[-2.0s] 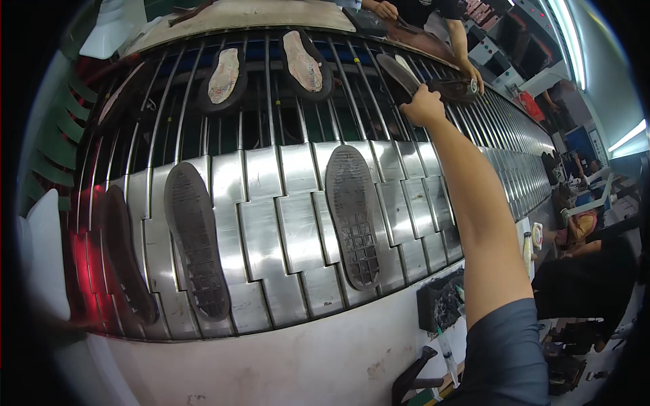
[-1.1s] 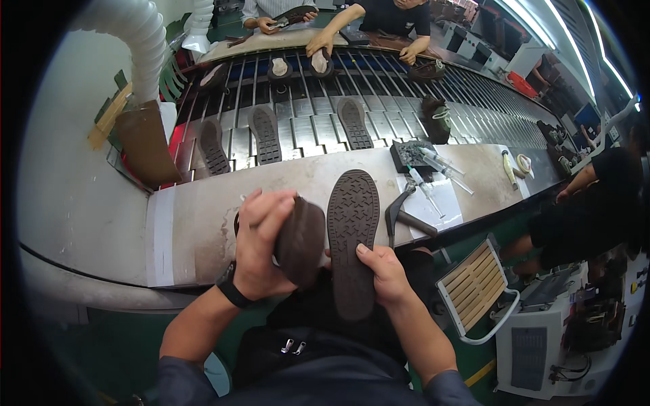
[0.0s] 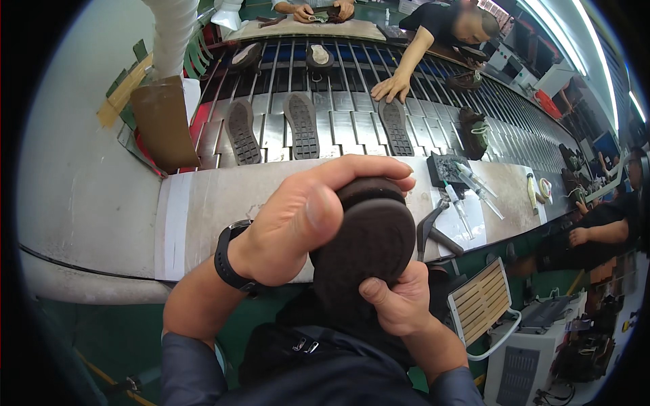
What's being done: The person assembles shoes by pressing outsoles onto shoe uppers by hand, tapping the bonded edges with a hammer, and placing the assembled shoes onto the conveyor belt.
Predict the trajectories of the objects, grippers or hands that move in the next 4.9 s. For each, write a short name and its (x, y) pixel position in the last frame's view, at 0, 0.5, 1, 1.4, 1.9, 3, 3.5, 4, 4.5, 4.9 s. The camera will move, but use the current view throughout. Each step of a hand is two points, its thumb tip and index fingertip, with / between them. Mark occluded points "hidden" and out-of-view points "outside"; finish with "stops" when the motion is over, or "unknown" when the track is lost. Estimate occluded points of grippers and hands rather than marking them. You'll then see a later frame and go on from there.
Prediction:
brown moccasin upper on green last: (364, 191) (365, 203) (370, 208) (358, 212) (357, 207) (353, 203) (352, 199) (336, 187) (274, 252) (271, 250)
dark brown rubber outsole: (366, 254) (367, 255) (367, 263) (372, 269) (395, 217) (393, 211) (391, 203) (378, 201) (287, 291) (276, 287)
left hand: (346, 208)/(395, 158) (373, 318)/(403, 184) (364, 228)/(397, 197) (379, 215)/(391, 212) (375, 115)/(413, 132) (365, 105)/(404, 120) (334, 93)/(397, 111) (374, 211)/(380, 131) (239, 325)/(280, 222) (236, 298)/(255, 234)
right hand: (358, 284)/(343, 258) (356, 288)/(345, 261) (356, 287)/(342, 266) (355, 294)/(340, 273) (405, 227)/(377, 207) (404, 211)/(381, 189) (406, 207)/(380, 185) (381, 239)/(362, 214) (305, 305)/(317, 298) (287, 305)/(299, 297)

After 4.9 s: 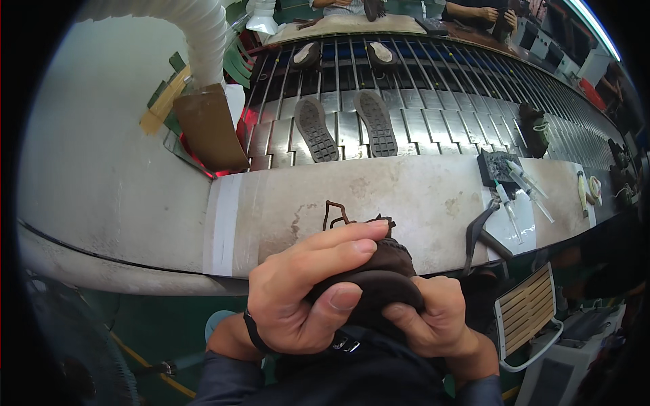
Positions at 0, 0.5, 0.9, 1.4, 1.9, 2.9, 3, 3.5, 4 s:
brown moccasin upper on green last: (386, 260) (379, 256) (350, 256) (325, 258) (316, 257) (349, 233) (348, 232) (359, 234) (335, 182)
dark brown rubber outsole: (374, 290) (357, 290) (325, 288) (302, 292) (299, 289) (339, 270) (341, 270) (385, 262) (376, 225)
left hand: (354, 306)/(365, 243) (359, 313)/(350, 241) (302, 281)/(310, 242) (276, 273)/(280, 252) (292, 281)/(259, 254) (317, 276)/(305, 257) (310, 270)/(302, 255) (385, 194)/(392, 165) (352, 217)/(347, 133)
right hand: (376, 306)/(385, 298) (358, 311)/(368, 301) (327, 309)/(347, 304) (315, 307)/(333, 305) (300, 302)/(329, 306) (381, 272)/(392, 267) (390, 274)/(400, 268) (422, 246)/(438, 217) (341, 244)/(389, 221)

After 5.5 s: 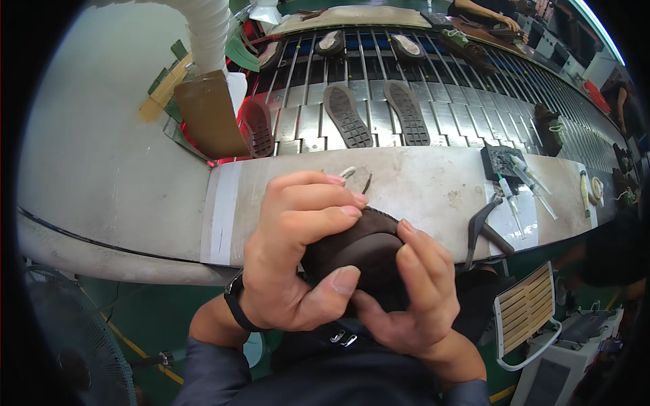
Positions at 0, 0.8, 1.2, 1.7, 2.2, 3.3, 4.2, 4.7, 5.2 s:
brown moccasin upper on green last: (350, 228) (309, 250) (294, 254) (295, 257) (297, 262) (319, 263) (327, 267) stops
dark brown rubber outsole: (368, 260) (301, 281) (295, 280) (295, 279) (296, 280) (324, 283) stops
left hand: (360, 276)/(356, 211) (294, 284)/(282, 252) (261, 278)/(253, 254) (283, 280)/(276, 259) (296, 293)/(282, 266) (293, 292)/(277, 275) (296, 306)/(279, 284) (299, 308)/(282, 285) (302, 307)/(283, 284)
right hand: (360, 282)/(391, 243) (321, 283)/(325, 262) (333, 276)/(334, 249) (324, 274)/(331, 255) (319, 278)/(325, 261) (375, 273)/(369, 235) (371, 268)/(360, 247) (362, 272)/(350, 246) (358, 281)/(348, 245)

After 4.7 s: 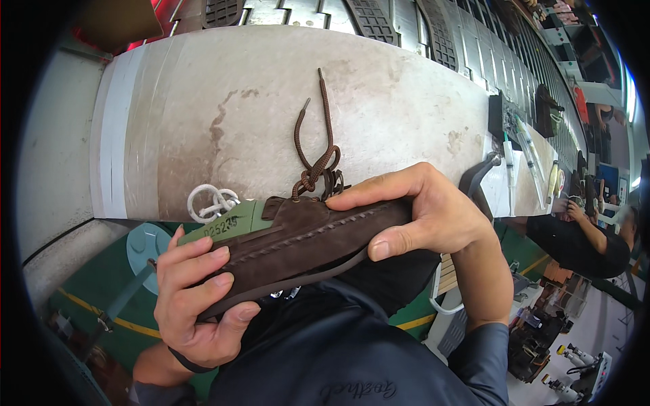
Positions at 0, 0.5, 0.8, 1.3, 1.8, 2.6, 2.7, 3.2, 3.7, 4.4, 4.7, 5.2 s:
brown moccasin upper on green last: (295, 244) (292, 243) (284, 247) (273, 248) (265, 255) (303, 208) (305, 203) (310, 216) (316, 222) (306, 215) (308, 206) (308, 209)
dark brown rubber outsole: (305, 280) (305, 276) (295, 279) (283, 282) (276, 288) (343, 209) (345, 194) (352, 198) (359, 188) (343, 229) (358, 205) (354, 207)
left hand: (260, 307)/(225, 275) (263, 305)/(228, 275) (261, 306)/(227, 276) (260, 305)/(228, 275) (270, 306)/(236, 281) (350, 51)/(346, 81) (345, 51)/(345, 81) (346, 67)/(350, 91) (352, 67)/(350, 87) (360, 55)/(357, 79) (376, 49)/(386, 78) (385, 55)/(367, 75)
right hand: (364, 255)/(335, 200) (354, 268)/(338, 204) (342, 276)/(331, 203) (328, 277)/(317, 207) (302, 293)/(298, 215) (364, 162)/(363, 138) (330, 211)/(375, 124) (352, 219)/(382, 124) (363, 197)/(375, 139) (375, 173)/(383, 129) (377, 157)/(346, 149) (345, 130)/(340, 139)

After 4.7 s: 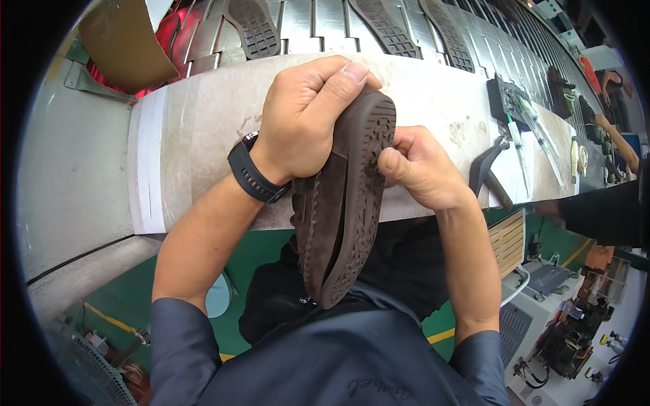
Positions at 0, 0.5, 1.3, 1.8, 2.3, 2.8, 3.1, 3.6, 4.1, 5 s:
brown moccasin upper on green last: (323, 203) (324, 207) (319, 205) (322, 181) (326, 193) (332, 193) (337, 141) (341, 170) stops
dark brown rubber outsole: (366, 198) (364, 201) (358, 197) (361, 189) (362, 189) (364, 180) (375, 163) (375, 152) stops
left hand: (352, 64)/(373, 86) (363, 67)/(358, 86) (351, 83)/(361, 81) (319, 196)/(317, 81) (356, 240)/(317, 104) unknown
right hand: (372, 152)/(353, 153) (343, 135)/(347, 146) (357, 209)/(348, 165) (360, 200)/(349, 150) (353, 203)/(349, 164) (350, 194)/(348, 157) (355, 127)/(362, 111) (365, 173)/(367, 117) (357, 168)/(367, 118) (366, 209)/(397, 116)

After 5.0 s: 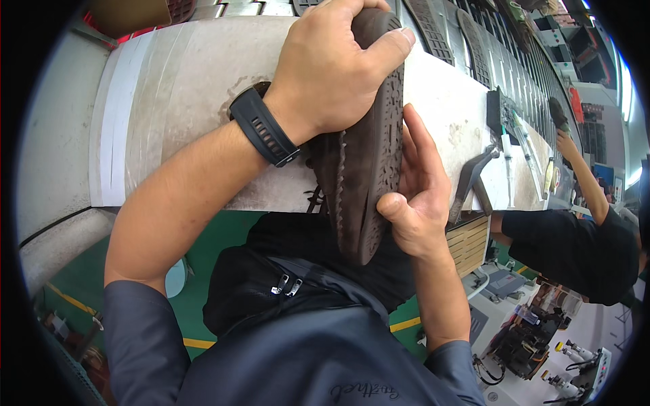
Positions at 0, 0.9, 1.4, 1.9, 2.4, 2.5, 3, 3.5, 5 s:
brown moccasin upper on green last: (345, 152) (345, 155) (355, 151) (357, 148) (356, 149) (363, 151) (365, 156) stops
dark brown rubber outsole: (386, 142) (385, 143) (391, 151) (390, 154) (393, 147) (399, 145) (399, 145) (401, 147) (404, 156)
black cobbler's hammer: hidden hidden (473, 182) (464, 281) (473, 258) (481, 241) (485, 241) (474, 265) (506, 83)
left hand: (405, 35)/(378, 13) (402, 34)/(382, 12) (406, 60)/(376, 15) (406, 53)/(384, 21) (396, 55)/(375, 19) (404, 58)/(382, 19) (405, 60)/(385, 18) (404, 57)/(385, 17) (402, 89)/(380, 18)
right hand: (375, 201)/(405, 106) (346, 219)/(412, 103) (482, 168)/(491, 148) (427, 267)/(442, 234) (421, 252)/(420, 213) (439, 233)/(437, 202) (426, 242)/(416, 204) (420, 247)/(425, 212) (419, 46)/(425, 35)

